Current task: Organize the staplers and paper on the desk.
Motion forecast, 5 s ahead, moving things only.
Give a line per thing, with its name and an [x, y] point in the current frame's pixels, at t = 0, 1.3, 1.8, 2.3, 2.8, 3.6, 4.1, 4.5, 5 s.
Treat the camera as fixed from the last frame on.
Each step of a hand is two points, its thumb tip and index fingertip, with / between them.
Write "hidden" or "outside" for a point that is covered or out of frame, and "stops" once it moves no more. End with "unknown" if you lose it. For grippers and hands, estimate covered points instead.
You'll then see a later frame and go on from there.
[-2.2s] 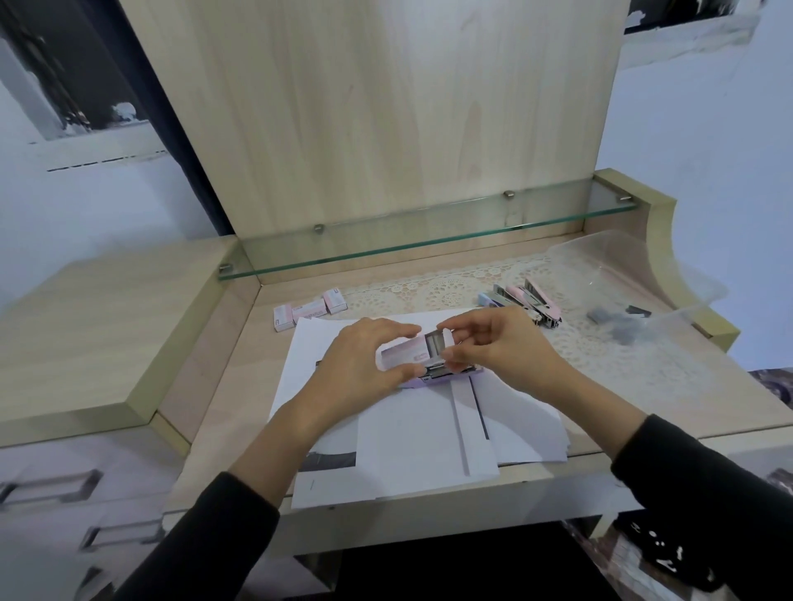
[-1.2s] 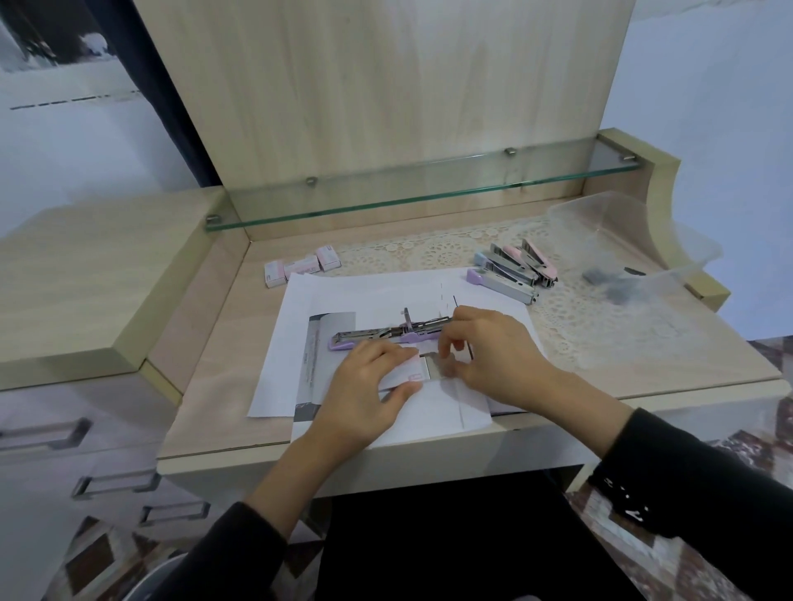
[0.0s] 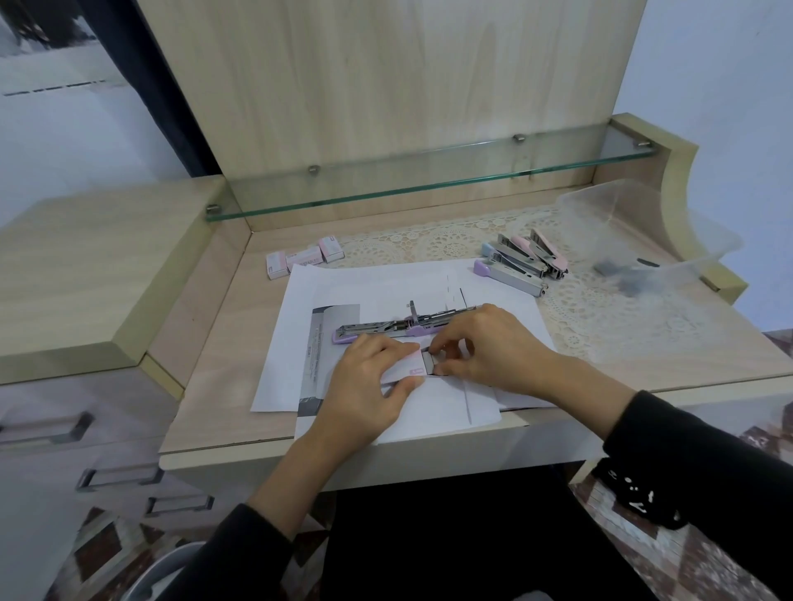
small pink staple box: [406, 366] [405, 366] [404, 365] [404, 365] [412, 367] [407, 366] [404, 368] [391, 373] [389, 375]
strip of metal staples: hidden [434, 359] [435, 357] [436, 350] [448, 344] [434, 346] [423, 345] [442, 338] [415, 346]
left hand: [422, 369]/[414, 344] [421, 367]/[414, 344] [419, 372]/[414, 343] [423, 370]/[413, 343] [423, 366]/[436, 347] [425, 374]/[414, 345] [428, 374]/[413, 347] [418, 390]/[400, 333] [398, 391]/[353, 395]
right hand: [432, 364]/[426, 351] [450, 367]/[443, 352] [434, 351]/[456, 357] [440, 345]/[445, 350] [457, 338]/[460, 342] [433, 358]/[438, 349] [428, 354]/[430, 354] [443, 348]/[459, 337] [412, 357]/[429, 349]

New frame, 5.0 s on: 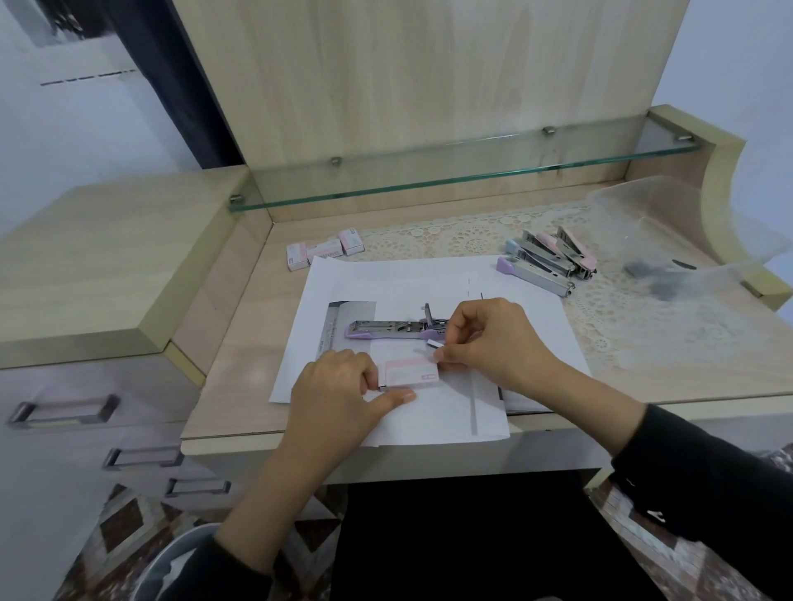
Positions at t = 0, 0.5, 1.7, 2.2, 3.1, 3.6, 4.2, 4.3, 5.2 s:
small pink staple box: [408, 372] [413, 369] [407, 338] [388, 228] [389, 246] stops
strip of metal staples: [435, 343] [433, 343] [463, 309] [486, 276] [488, 289] [460, 318] [453, 325] [453, 325] [450, 312]
left hand: [416, 389]/[371, 391] [412, 384]/[381, 388] [406, 348]/[402, 324] [383, 232]/[382, 221] [424, 320]/[422, 280] [434, 330]/[429, 316] [437, 332]/[427, 324] stops
right hand: [431, 354]/[450, 348] [434, 355]/[449, 348] [480, 322]/[476, 312] [488, 277]/[479, 272] [492, 287]/[479, 282] [464, 311]/[458, 310] [448, 321]/[447, 318] [449, 319]/[447, 317] [457, 311]/[458, 315]

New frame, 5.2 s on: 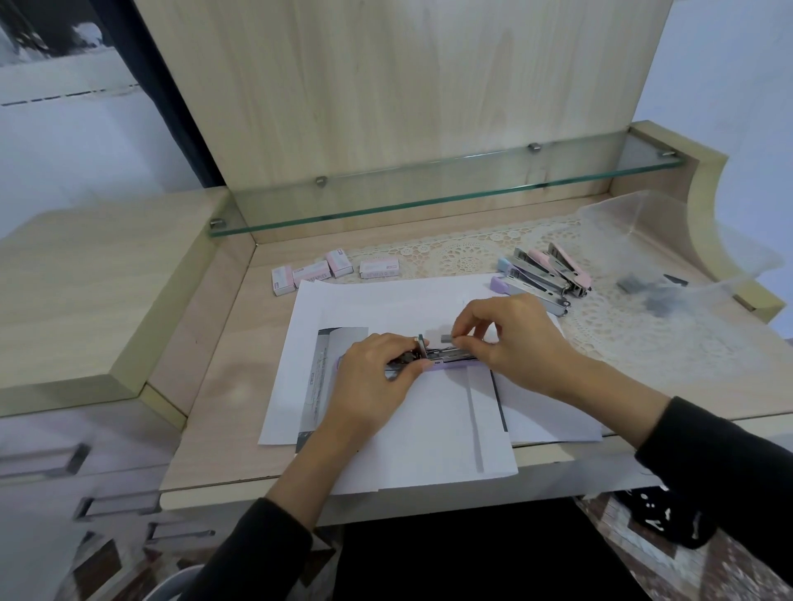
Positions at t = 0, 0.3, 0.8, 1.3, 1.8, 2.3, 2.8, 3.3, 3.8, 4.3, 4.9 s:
purple stapler: [428, 356] [430, 359] [432, 359] [434, 358] [434, 358] [433, 357] [437, 358] [441, 355] [447, 355] [440, 359] [417, 360]
strip of metal staples: [447, 338] [448, 353] [447, 355] [451, 356] [445, 355] [443, 356] [472, 350] [476, 349] [473, 349] hidden hidden
left hand: [432, 359]/[421, 349] [431, 361]/[421, 349] [434, 363]/[423, 349] [433, 364]/[422, 350] [433, 363]/[421, 350] [432, 362]/[422, 350] [433, 363]/[423, 351] [422, 349]/[423, 341] [438, 346]/[435, 344] [442, 360]/[443, 354] [396, 374]/[379, 335]
right hand: [455, 337]/[455, 341] [455, 350]/[442, 345] [454, 357]/[444, 349] [450, 363]/[444, 345] [458, 356]/[446, 355] [460, 362]/[446, 355] [488, 353]/[479, 348] [483, 354]/[478, 341] [482, 356]/[479, 342] [480, 358]/[477, 346] [479, 358]/[475, 347]

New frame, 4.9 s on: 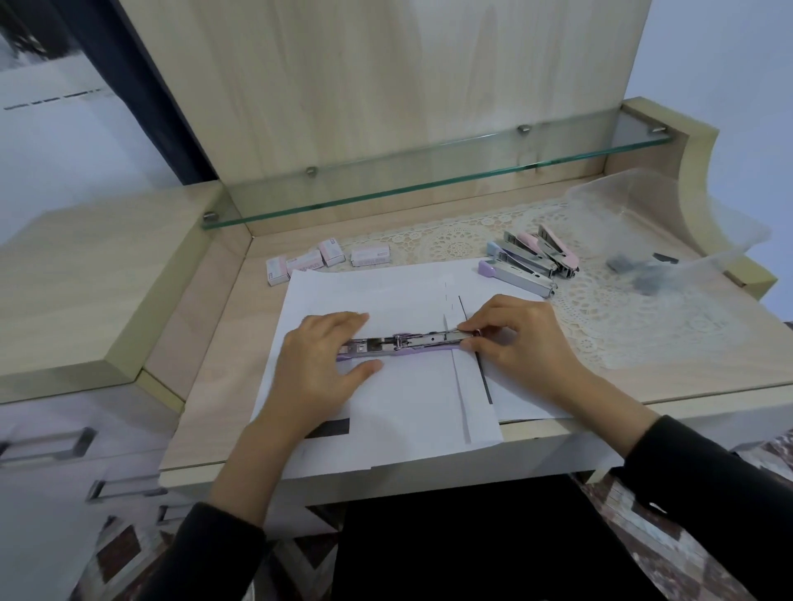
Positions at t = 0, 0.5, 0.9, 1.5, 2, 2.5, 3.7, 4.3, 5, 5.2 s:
purple stapler: [403, 343] [406, 338] [445, 338] [445, 341] [427, 332] [446, 306] [498, 293] [529, 299] [516, 301] [511, 307]
white paper sheets with gray print: [394, 378] [394, 378] [394, 378] [394, 378] [394, 378] [394, 378] [394, 378] [388, 383] [402, 365] [404, 363]
left hand: [382, 356]/[367, 320] [374, 335]/[371, 311] [443, 345]/[441, 316] [453, 337]/[452, 311] [412, 341]/[429, 307] [427, 308]/[442, 286] [453, 270]/[447, 260] [448, 299]/[437, 273] [467, 254]/[472, 245] [468, 253]/[472, 245]
right hand: [464, 340]/[460, 329] [464, 341]/[459, 332] [466, 350]/[460, 326] [471, 352]/[456, 329] [482, 332]/[462, 321] [466, 307]/[462, 266] [507, 249]/[471, 273] [498, 273]/[498, 295] [479, 274]/[504, 319] [479, 293]/[514, 318]

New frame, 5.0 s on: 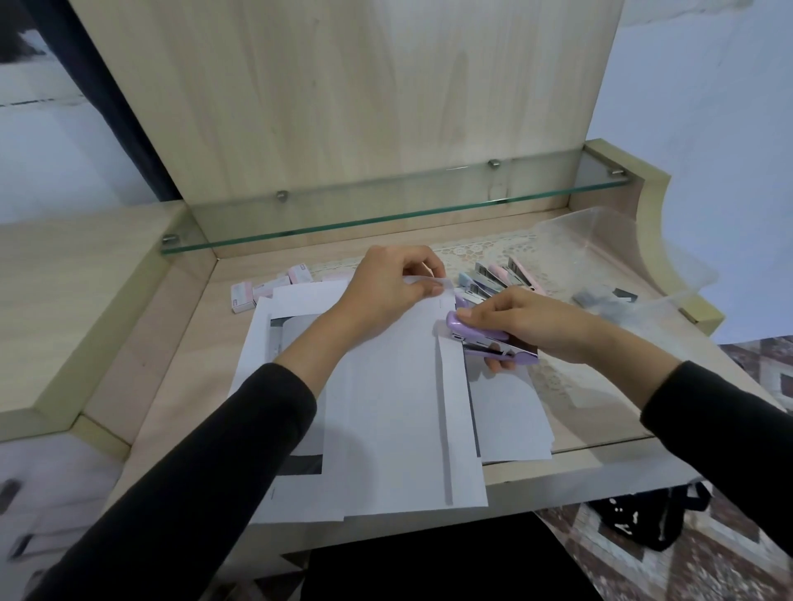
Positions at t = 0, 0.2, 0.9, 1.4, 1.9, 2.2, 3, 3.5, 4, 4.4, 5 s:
purple stapler: [487, 340] [482, 345] [468, 343] [464, 342] [527, 323] [532, 330] [476, 328] [466, 315] [469, 293] stops
white paper sheets with gray print: [372, 403] [374, 400] [384, 405] [377, 396] [370, 397] [371, 405] [357, 401] [358, 399] [363, 382] [387, 374] [391, 370]
left hand: [439, 288]/[444, 281] [440, 288]/[444, 281] [438, 288]/[443, 285] [436, 285]/[442, 280] [426, 286]/[429, 271] [443, 318]/[437, 302] [433, 366]/[417, 316] [430, 365]/[416, 315] [437, 348]/[420, 305] [460, 341]/[439, 298] [374, 362]/[366, 324]
right hand: [451, 312]/[475, 356] [450, 330]/[485, 355] [449, 337]/[475, 352] [445, 338]/[474, 349] [499, 290]/[513, 329] [517, 323]/[517, 333] [473, 327]/[479, 319] [487, 328]/[476, 319] [487, 298]/[489, 299] [485, 294]/[488, 290] [443, 342]/[437, 312]

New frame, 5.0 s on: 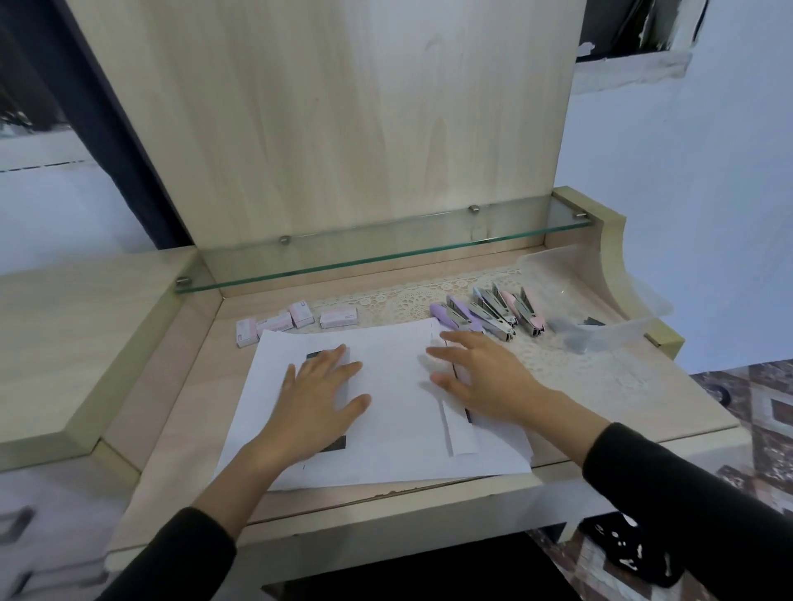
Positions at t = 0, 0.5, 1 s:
left hand: [368, 389]/[361, 354] [353, 406]/[337, 367] [350, 403]/[331, 364]
right hand: [430, 368]/[425, 341] [450, 373]/[435, 346] [443, 370]/[435, 349]

